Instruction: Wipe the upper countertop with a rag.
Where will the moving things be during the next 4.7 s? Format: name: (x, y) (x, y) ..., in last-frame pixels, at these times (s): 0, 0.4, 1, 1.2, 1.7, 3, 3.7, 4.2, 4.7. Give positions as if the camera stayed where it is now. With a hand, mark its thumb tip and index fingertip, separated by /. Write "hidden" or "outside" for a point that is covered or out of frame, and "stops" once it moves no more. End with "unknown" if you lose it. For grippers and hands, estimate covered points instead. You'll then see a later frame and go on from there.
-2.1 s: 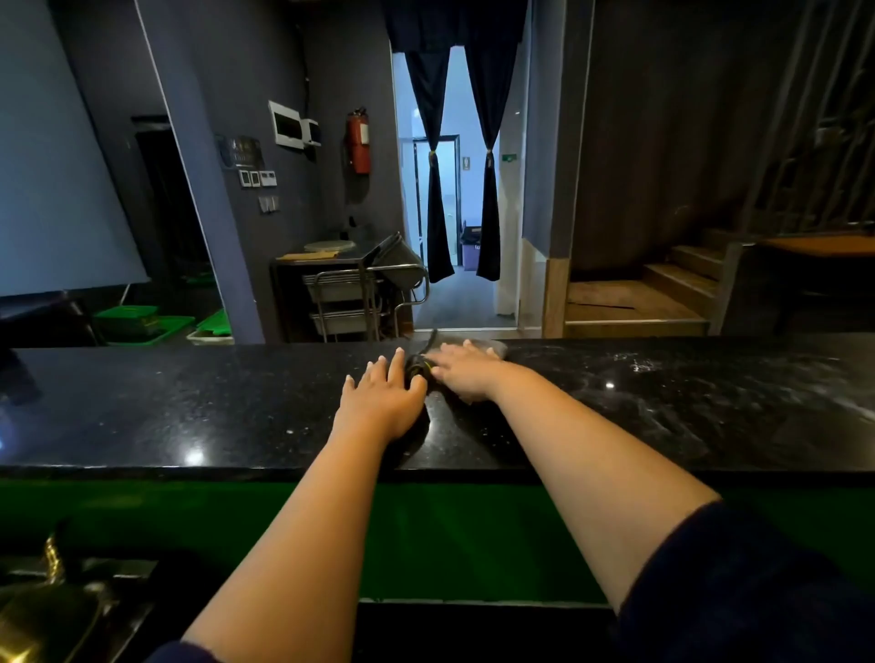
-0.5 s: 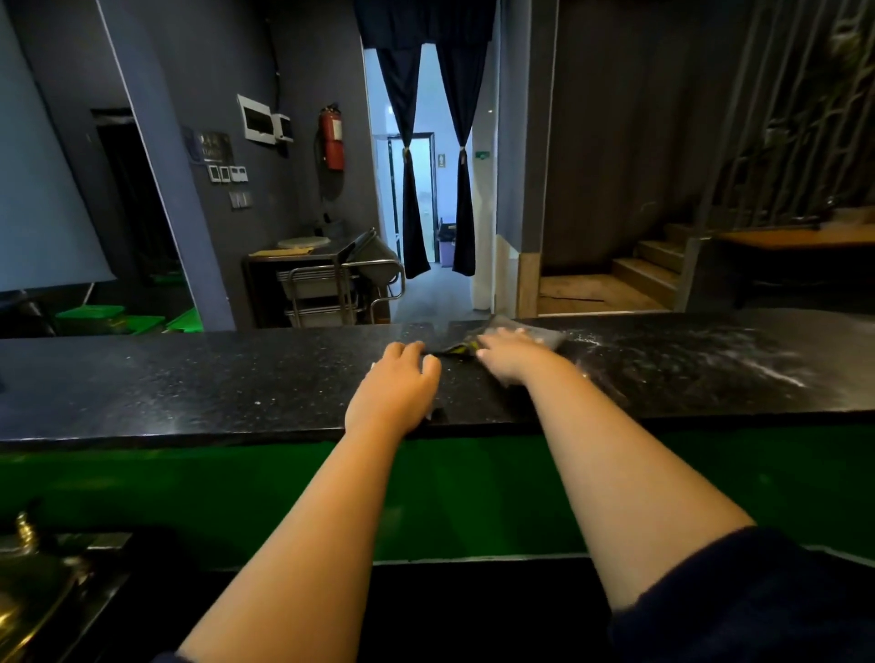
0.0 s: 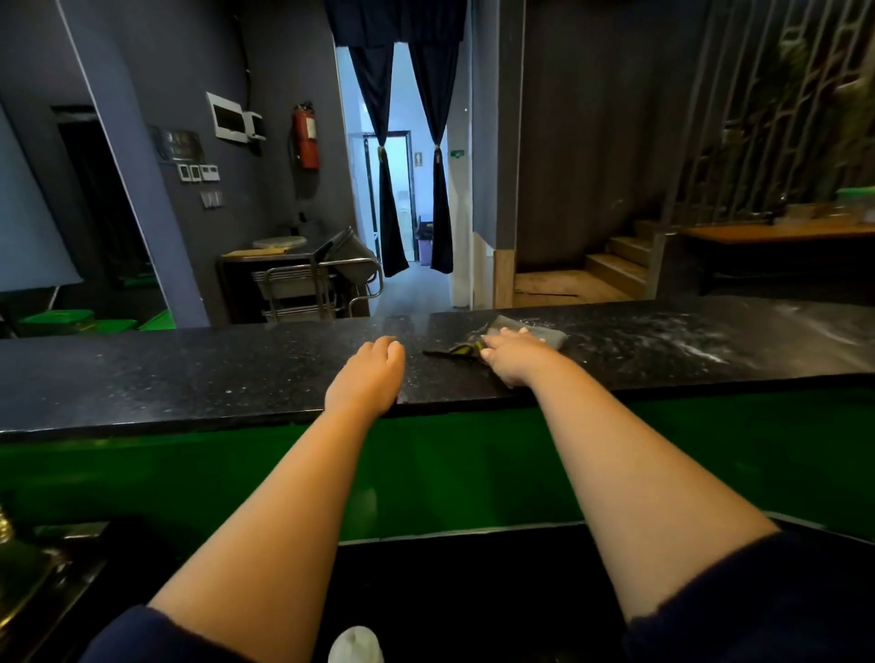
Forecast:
gray rag with yellow trim: (517, 343) (520, 359) (613, 364) (577, 353) (555, 346) (478, 335) (527, 314) (584, 329) (572, 328)
left hand: (382, 354)/(382, 341) (405, 353)/(397, 347) (463, 359)/(460, 346) (462, 360)/(459, 348) (450, 351)/(447, 362) (526, 335)/(499, 317) (555, 324)/(548, 304) (605, 329)/(606, 322) (624, 330)/(595, 319)
right hand: (486, 354)/(482, 336) (501, 366)/(489, 348) (599, 365)/(589, 347) (564, 366)/(548, 344) (534, 356)/(519, 338) (642, 322)/(631, 328) (645, 326)/(629, 320) (646, 321)/(632, 318) (674, 409)/(674, 333)

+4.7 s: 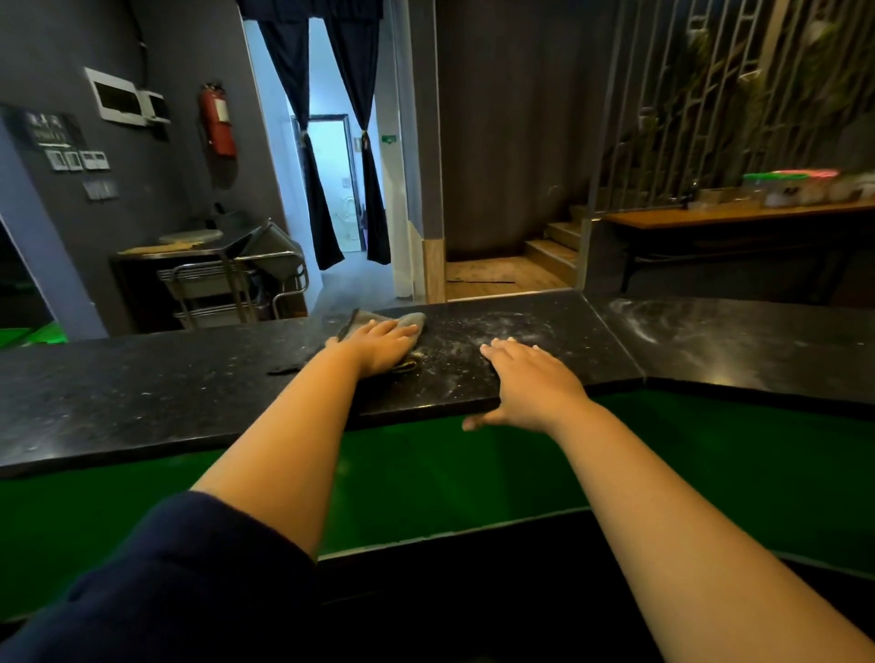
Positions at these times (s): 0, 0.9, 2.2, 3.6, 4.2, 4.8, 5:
gray rag with yellow trim: (381, 336) (430, 375) (463, 381) (443, 306) (524, 308) (562, 329) (490, 337)
left hand: (426, 338)/(417, 323) (454, 384)/(467, 358) (487, 359)/(485, 352) (392, 339)/(378, 321) (394, 339)/(383, 325) (432, 362)/(424, 359) (425, 364)/(421, 357)
right hand: (458, 427)/(482, 338) (493, 421)/(520, 338) (521, 405)/(535, 340) (434, 320)/(415, 307) (496, 326)/(516, 312) (547, 349)/(536, 332) (493, 359)/(465, 338)

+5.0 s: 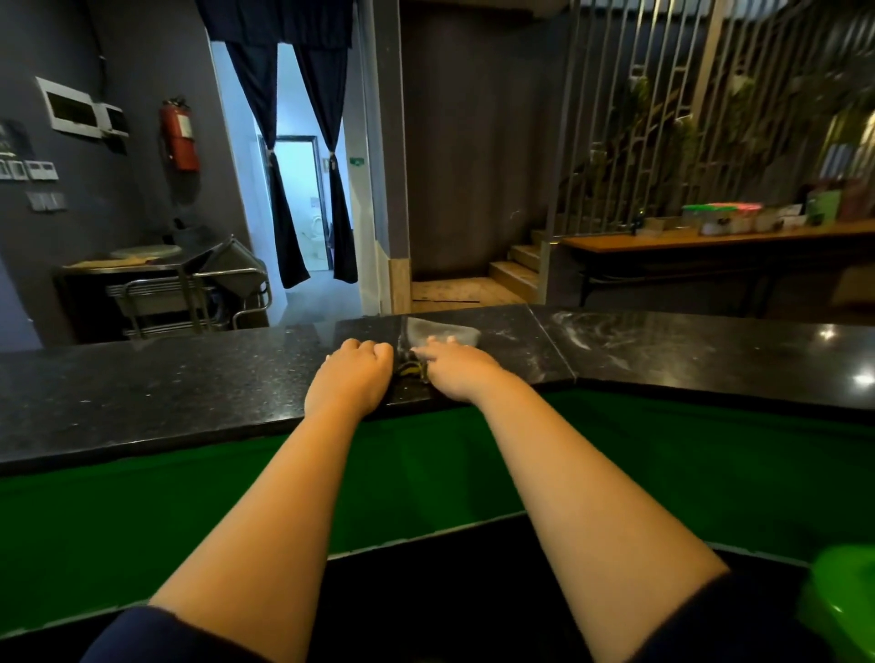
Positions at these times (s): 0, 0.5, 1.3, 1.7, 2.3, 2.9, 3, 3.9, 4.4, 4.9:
gray rag with yellow trim: (436, 344) (460, 362) (498, 396) (572, 339) (535, 330) (504, 309) (458, 312) (519, 305) (519, 328) (512, 331)
left hand: (373, 369)/(370, 364) (365, 366)/(372, 357) (383, 367)/(375, 363) (444, 352)/(438, 345) (443, 344)/(441, 340) (437, 342)/(423, 325) (437, 342)/(423, 325) (439, 341)/(423, 326) (468, 347)/(451, 334) (459, 356)/(448, 351)
right hand: (439, 364)/(414, 346) (487, 372)/(454, 350) (527, 383)/(492, 388) (566, 348)/(541, 333) (546, 342)/(508, 332) (473, 319)/(482, 308) (441, 326)/(438, 314) (497, 311)/(506, 289) (525, 330)/(518, 320) (508, 339)/(496, 330)

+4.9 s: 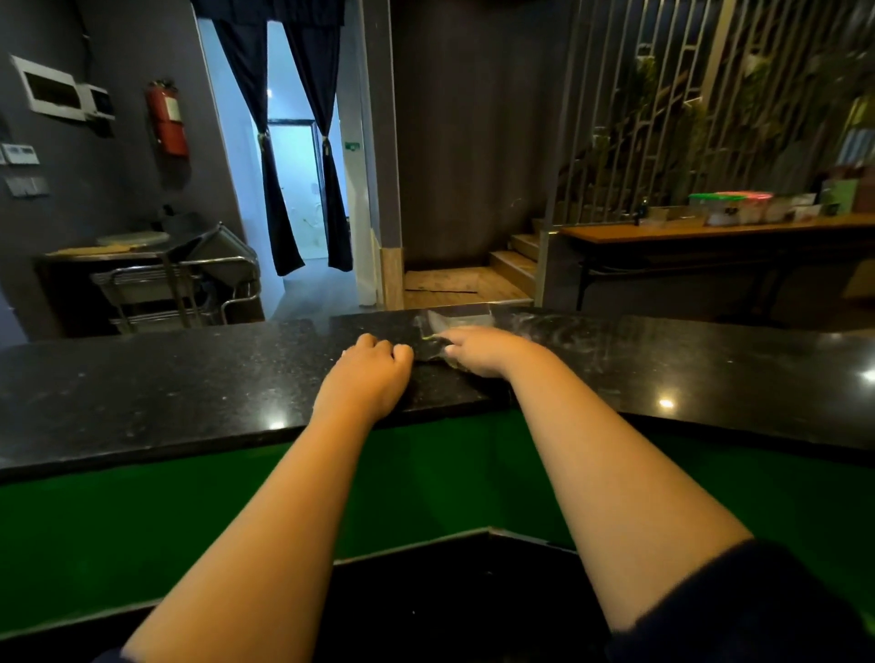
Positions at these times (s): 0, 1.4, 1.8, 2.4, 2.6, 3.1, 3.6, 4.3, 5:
gray rag with yellow trim: (455, 336) (508, 356) (472, 331) (536, 317) (562, 340) (550, 311) (562, 318) (570, 360) (585, 399)
left hand: (389, 365)/(380, 359) (562, 321)/(529, 304) (521, 336)/(502, 316) (562, 313)/(554, 312) (595, 340)/(575, 330) (576, 318)/(572, 308) (588, 321)/(585, 307) (589, 365)/(608, 354) (569, 391)/(617, 387)
right hand: (447, 346)/(440, 335) (638, 357)/(631, 345) (641, 344)/(640, 346) (643, 344)/(640, 340) (645, 343)/(641, 340) (651, 360)/(641, 345) (672, 362)/(656, 355) (701, 375)/(684, 366) (664, 449)/(682, 369)

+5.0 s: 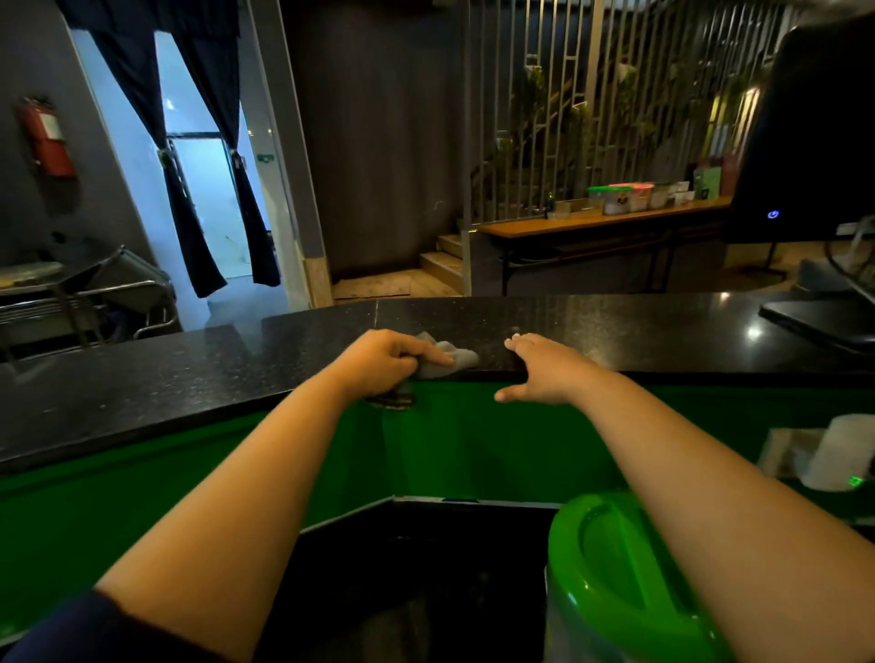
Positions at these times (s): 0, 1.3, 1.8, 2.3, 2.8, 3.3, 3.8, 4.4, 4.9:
gray rag with yellow trim: (425, 364) (448, 348) (527, 341) (496, 348) (504, 346) (539, 318) (485, 346) (423, 361) (512, 348)
left hand: (412, 359)/(449, 351) (411, 297)/(426, 290) (423, 334)/(421, 327) (422, 331)/(425, 324) (415, 339)/(412, 321) (469, 316)/(457, 323) (431, 304)/(421, 298) (355, 342)/(355, 336) (421, 331)/(417, 325)
right hand: (491, 395)/(509, 333) (473, 328)/(474, 311) (546, 348)/(540, 314) (516, 347)/(492, 340) (470, 348)/(504, 337) (516, 313)/(540, 310) (490, 349)/(479, 340) (417, 371)/(412, 341) (485, 342)/(515, 327)

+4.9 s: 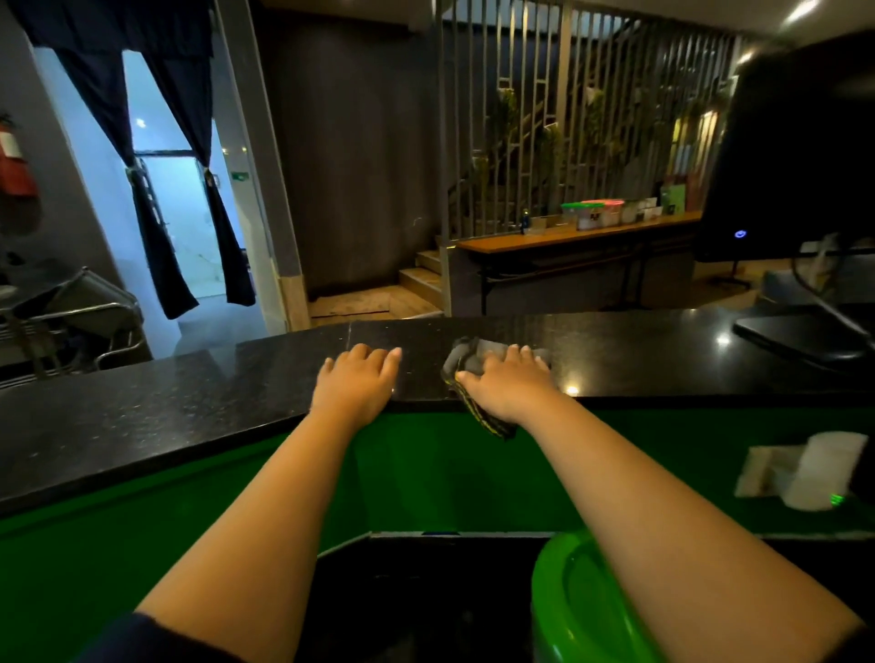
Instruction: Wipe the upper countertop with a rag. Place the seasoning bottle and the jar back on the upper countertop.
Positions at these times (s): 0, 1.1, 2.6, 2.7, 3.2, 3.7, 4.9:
gray rag with yellow trim: (488, 373) (466, 340) (284, 376) (243, 390) (215, 451) outside hidden
left hand: (392, 358)/(389, 352) (441, 342)/(427, 322) (186, 418)/(176, 420) (182, 414)/(174, 422) (144, 502)/(144, 463) outside unknown
right hand: (459, 369)/(490, 350) (453, 349)/(450, 341) (257, 386)/(280, 366) (224, 395)/(243, 373) (253, 455)/(206, 441) outside unknown

